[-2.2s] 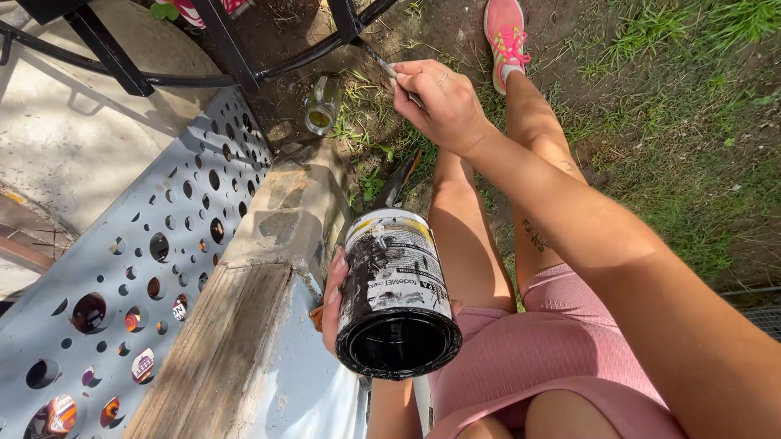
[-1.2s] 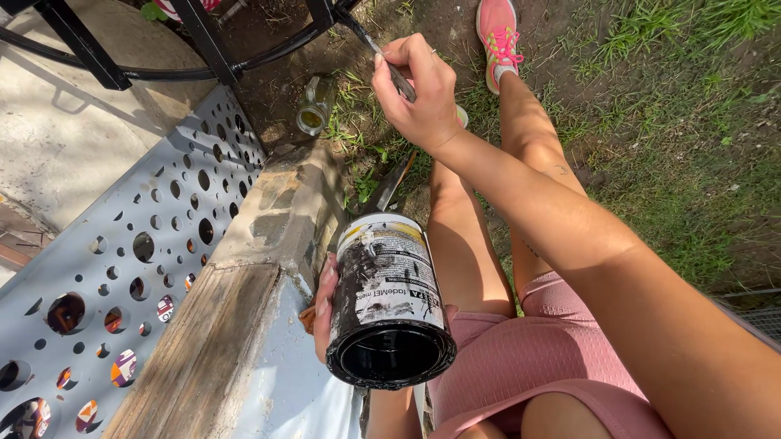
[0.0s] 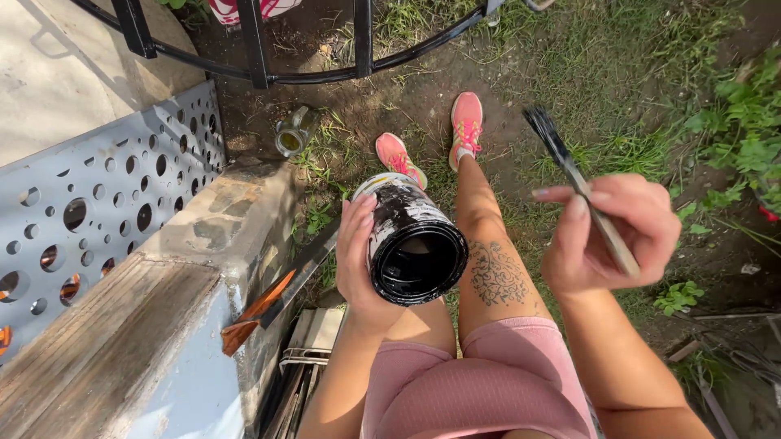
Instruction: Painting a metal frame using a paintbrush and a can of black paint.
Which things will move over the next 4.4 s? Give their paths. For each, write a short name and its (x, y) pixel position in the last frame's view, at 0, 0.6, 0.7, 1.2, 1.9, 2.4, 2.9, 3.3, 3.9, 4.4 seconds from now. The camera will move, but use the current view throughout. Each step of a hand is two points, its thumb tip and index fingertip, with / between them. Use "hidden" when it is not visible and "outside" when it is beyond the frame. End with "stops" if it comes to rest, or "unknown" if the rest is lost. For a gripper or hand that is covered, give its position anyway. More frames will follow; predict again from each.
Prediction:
can of black paint: (408, 240) (416, 191) (410, 188) (412, 165) (384, 170) (372, 196) hidden hidden hidden hidden
small paintbrush: (582, 190) (540, 249) (545, 208) (517, 175) (489, 91) (434, 94) (405, 97) (465, 75) (440, 87) (431, 94)
left hand: (404, 251)/(371, 223) (420, 213)/(386, 169) (410, 194)/(380, 160) (423, 169)/(371, 133) (397, 174)/(343, 135) (403, 217)/(323, 161) unknown
right hand: (578, 201)/(596, 201) (537, 239)/(552, 243) (560, 203)/(560, 207) (538, 183)/(528, 172) (490, 106)/(494, 91) (435, 108)/(438, 91) (404, 110)/(405, 97) (454, 85)/(459, 71) (434, 98)/(436, 85) (425, 104)/(424, 94)

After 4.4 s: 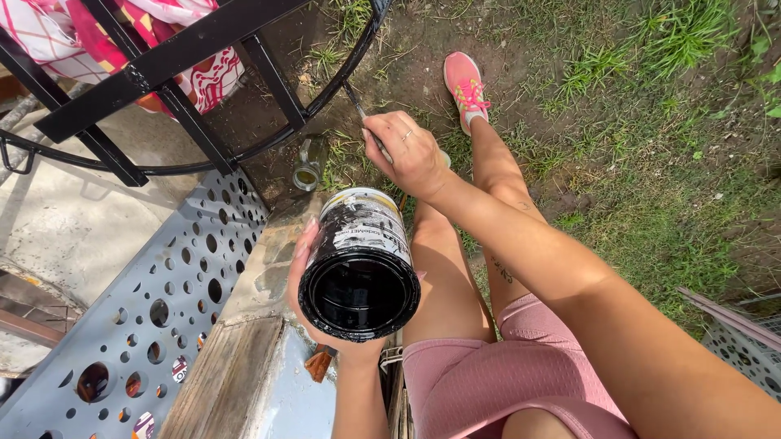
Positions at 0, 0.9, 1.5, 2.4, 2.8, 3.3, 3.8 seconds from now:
can of black paint: hidden (376, 265) (376, 260) (384, 255) (373, 271) (367, 274) (359, 282)
small paintbrush: (367, 122) (387, 80) (425, 39) (415, 68) (438, 25) (428, 41) (433, 27)
right hand: (367, 134)/(361, 125) (390, 94)/(387, 83) (428, 52)/(425, 38) (424, 72)/(415, 62) (446, 33)/(440, 22) (438, 50)/(429, 40) (446, 34)/(437, 22)

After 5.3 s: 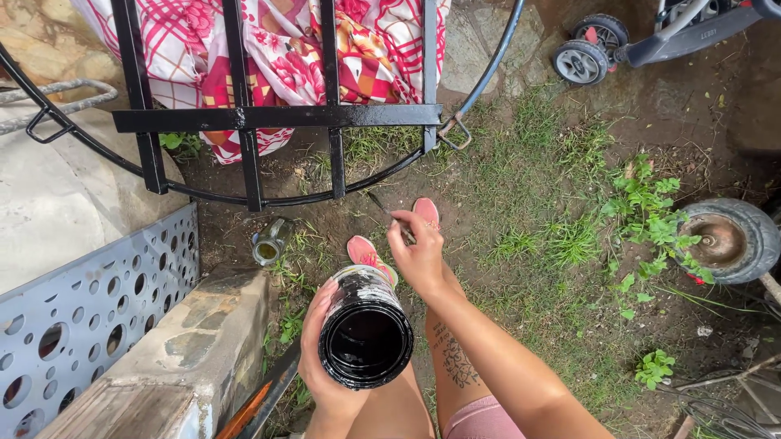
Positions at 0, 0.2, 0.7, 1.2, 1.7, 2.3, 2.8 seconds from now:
can of black paint: (365, 328) (355, 333) (333, 350) (325, 364) (374, 350) (450, 352) (458, 366)
small paintbrush: (390, 218) (427, 192) (377, 208) (485, 179) (465, 129) stops
left hand: (375, 340)/(327, 304) (367, 344)/(318, 310) (344, 355)/(294, 328) (330, 370)/(285, 343) (386, 355)/(330, 335) (462, 354)/(406, 343) (469, 365)/(413, 360)
right hand: (402, 222)/(398, 212) (426, 202)/(427, 191) (377, 215)/(378, 204) (486, 186)/(489, 175) (471, 133)/(468, 128) (477, 137)/(470, 134) (478, 126)/(470, 126)

